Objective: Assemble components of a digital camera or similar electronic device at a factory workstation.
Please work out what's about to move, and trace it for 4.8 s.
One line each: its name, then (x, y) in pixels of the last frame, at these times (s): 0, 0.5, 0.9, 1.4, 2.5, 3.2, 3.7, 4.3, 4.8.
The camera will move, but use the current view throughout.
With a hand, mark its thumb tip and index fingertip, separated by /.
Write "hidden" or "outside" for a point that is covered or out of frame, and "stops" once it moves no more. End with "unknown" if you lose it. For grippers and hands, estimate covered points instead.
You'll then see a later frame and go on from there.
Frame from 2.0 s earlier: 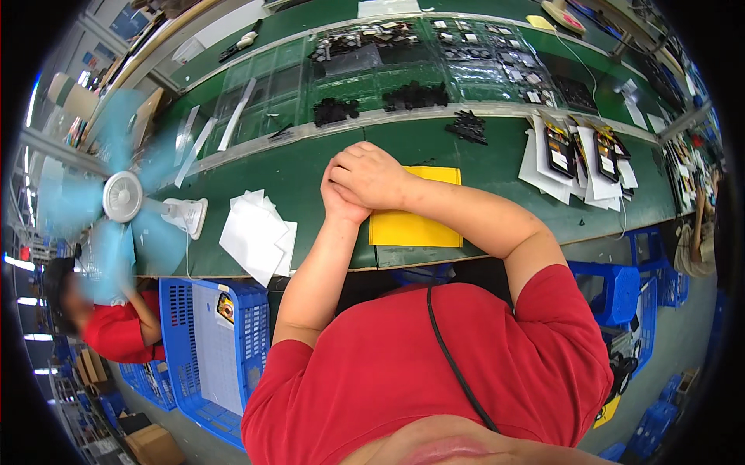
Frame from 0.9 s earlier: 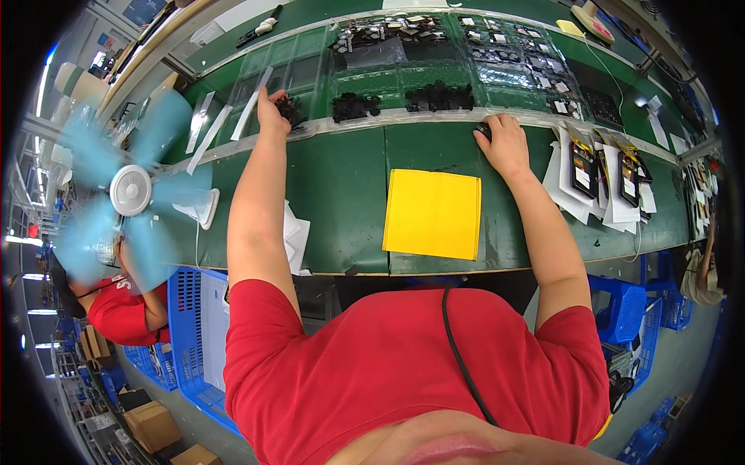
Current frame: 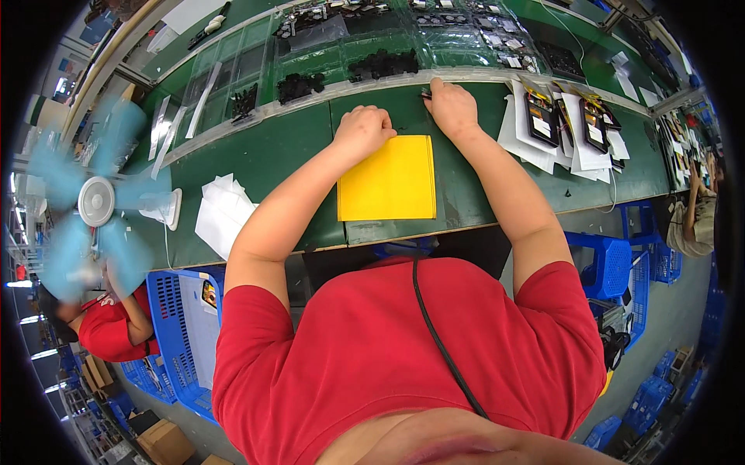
bunch of small black plastic parts: (428, 95) (412, 87) (331, 90) (242, 108) (240, 101) (249, 90) (252, 89) (249, 96) (249, 96)
left hand: (391, 133)/(382, 130) (362, 108)/(374, 103) (316, 112)/(344, 96) (212, 98)/(244, 92) (245, 98)/(236, 92) (249, 94)/(244, 82) (252, 89)/(249, 80) (228, 75)/(222, 71) (351, 126)/(347, 102)
right hand: (427, 100)/(438, 92) (403, 90)/(414, 85) (327, 117)/(339, 113) (354, 145)/(350, 126) (340, 172)/(338, 166) (339, 174)/(338, 171) (341, 173)/(342, 170) (340, 173)/(345, 171) (351, 197)/(352, 184)

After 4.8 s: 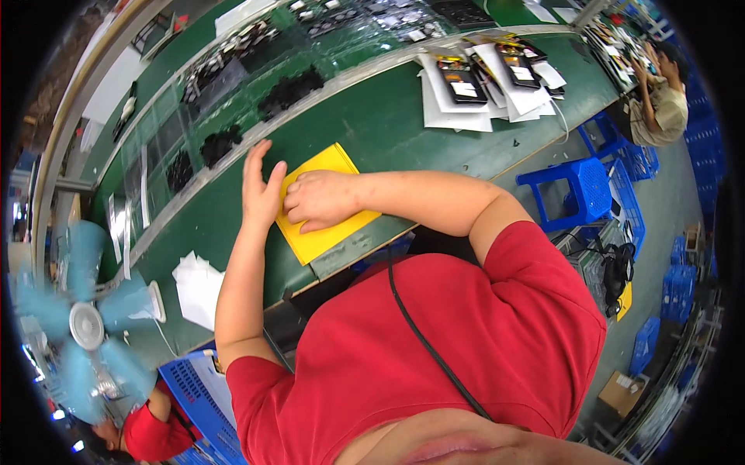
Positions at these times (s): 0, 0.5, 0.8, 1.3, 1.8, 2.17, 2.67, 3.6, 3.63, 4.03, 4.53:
yellow square pad: (325, 203) (328, 206) (315, 186) (303, 181) stops
loose pile of white sleeves: (200, 289) (200, 289) (200, 289) (200, 289) (211, 282) (216, 282) (213, 277) (216, 426) (222, 429) (259, 430) (259, 430)
thick stack of white sleeves: hidden hidden hidden hidden hidden hidden hidden (147, 383) (147, 383) (147, 383) (175, 383)
camera assembly with attached battery: hidden hidden hidden hidden hidden hidden hidden (160, 460) (160, 460) (160, 460) (180, 460)
left hand: (279, 166)/(267, 144) (315, 203)/(296, 168) (307, 192)/(291, 159) (240, 266)/(198, 270) (245, 270)/(196, 261) (253, 294)/(211, 260) (228, 287)/(209, 260) (227, 428)/(218, 425) (235, 434)/(226, 431) (215, 421)/(222, 419) (184, 408)/(179, 398)
right hand: (305, 233)/(301, 221) (309, 138)/(309, 132) (311, 154)/(309, 144) (318, 158)/(310, 136) (316, 158)/(306, 136) (320, 155)/(309, 133) (317, 155)/(307, 133) (319, 146)/(308, 126) stops

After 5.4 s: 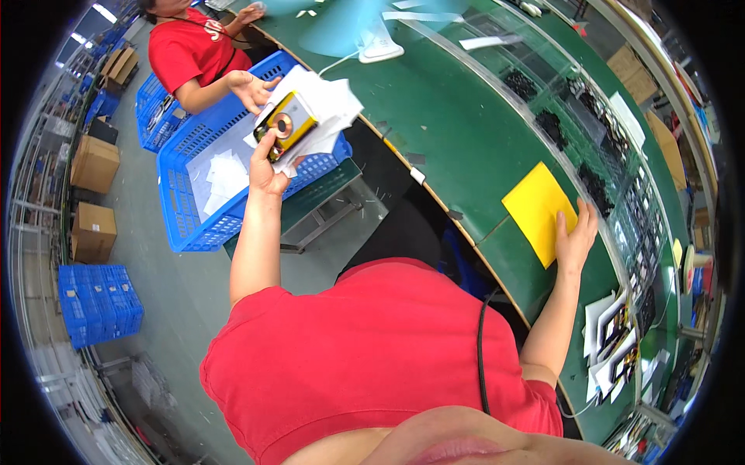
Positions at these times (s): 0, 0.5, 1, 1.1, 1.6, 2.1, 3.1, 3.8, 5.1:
thick stack of white sleeves: (314, 116) (482, 186) (494, 180) (502, 159) stops
camera assembly with attached battery: (285, 126) (477, 165) (506, 151) (508, 149) (513, 147) (512, 146) (554, 215) (548, 223) (541, 222)
left hand: (271, 131)/(283, 119) (465, 141)/(472, 147) (515, 140)/(504, 129) (518, 134)/(506, 125) (491, 121)/(494, 119) (485, 154)/(488, 147) (540, 235)/(543, 232) (537, 223)/(548, 202) (555, 192)/(556, 190)
right hand: (561, 215)/(578, 201) (527, 157)/(499, 149) (515, 170)/(528, 163) (512, 173)/(526, 155) (531, 140)/(529, 137) (540, 134)/(533, 134) (556, 240)/(565, 225) (566, 225)/(570, 217) (558, 213)/(565, 194)

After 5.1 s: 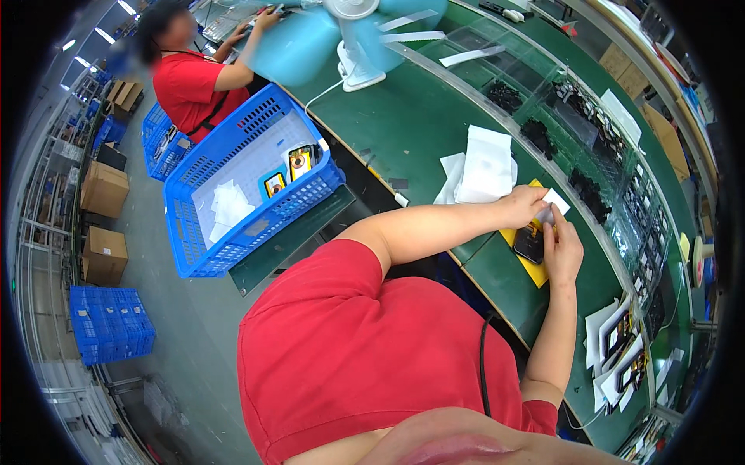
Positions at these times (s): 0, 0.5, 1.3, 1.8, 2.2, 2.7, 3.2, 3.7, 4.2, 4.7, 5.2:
left hand: (546, 204)/(548, 202) (541, 204)/(552, 182) (540, 206)/(543, 191) (540, 207)/(542, 195) (538, 205)/(543, 196) (540, 210)/(544, 198) (532, 198)/(541, 185) (535, 188)/(541, 185) (540, 207)/(539, 195) (537, 199)/(531, 199) (547, 226)/(532, 221)
right hand: (550, 225)/(556, 205) (547, 226)/(552, 208) (548, 225)/(550, 211) (549, 227)/(550, 211) (547, 225)/(548, 211) (549, 228)/(550, 213) (575, 220)/(580, 215) (553, 220)/(555, 211) (558, 215)/(554, 218) stops

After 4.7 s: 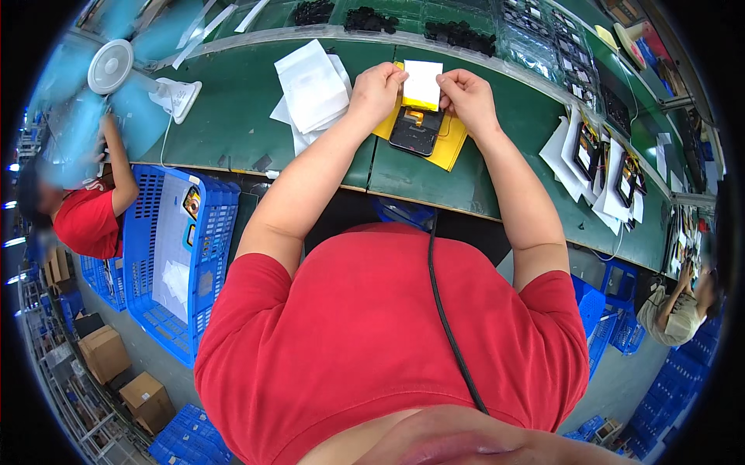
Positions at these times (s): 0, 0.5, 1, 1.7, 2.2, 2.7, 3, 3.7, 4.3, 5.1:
roll of yellowish double-sided tape: hidden hidden hidden (182, 146) (182, 146) (182, 146) (182, 146) (201, 146) (361, 142) (358, 148)
left hand: (405, 75)/(401, 79) (423, 94)/(404, 100) (337, 124)/(314, 67) (262, 137)/(259, 140) (167, 179)/(177, 182) (173, 172)/(181, 173) (171, 171)/(184, 174) (198, 183)/(191, 176) (320, 160)/(309, 140) (321, 163)/(314, 143)
right hand: (437, 77)/(437, 84) (438, 76)/(437, 82) (447, 77)/(445, 83) (444, 77)/(444, 78) (445, 82)/(446, 81) (436, 84)/(440, 83) (434, 88)/(439, 88) (461, 88)/(462, 87) (432, 163)/(434, 134) (432, 155)/(432, 149)

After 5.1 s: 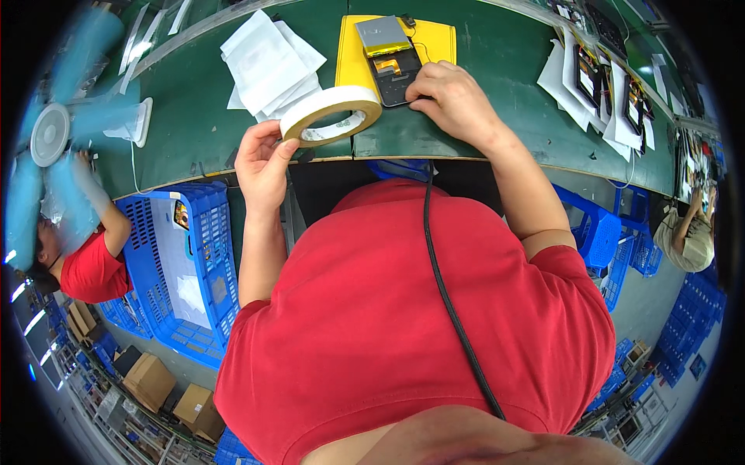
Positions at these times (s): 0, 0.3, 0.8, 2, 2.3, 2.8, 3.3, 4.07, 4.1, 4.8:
roll of yellowish double-sided tape: (331, 116) (339, 118) (348, 118) (346, 108) (348, 109) (351, 108) (355, 113) stops
left hand: (294, 143)/(281, 123) (301, 144)/(290, 125) (324, 123)/(311, 94) (376, 139)/(355, 112) (380, 139)/(358, 114) (374, 137)/(362, 113) (383, 139)/(374, 119) (378, 145)/(367, 140) (378, 145)/(366, 140) (375, 145)/(359, 147)
right hand: (417, 103)/(416, 97) (423, 104)/(422, 99) (385, 139)/(360, 83) (373, 131)/(375, 96) (374, 129)/(379, 100) (389, 126)/(400, 114) (398, 124)/(401, 116) (407, 131)/(410, 124) (407, 131)/(410, 124) (400, 135)/(405, 128)

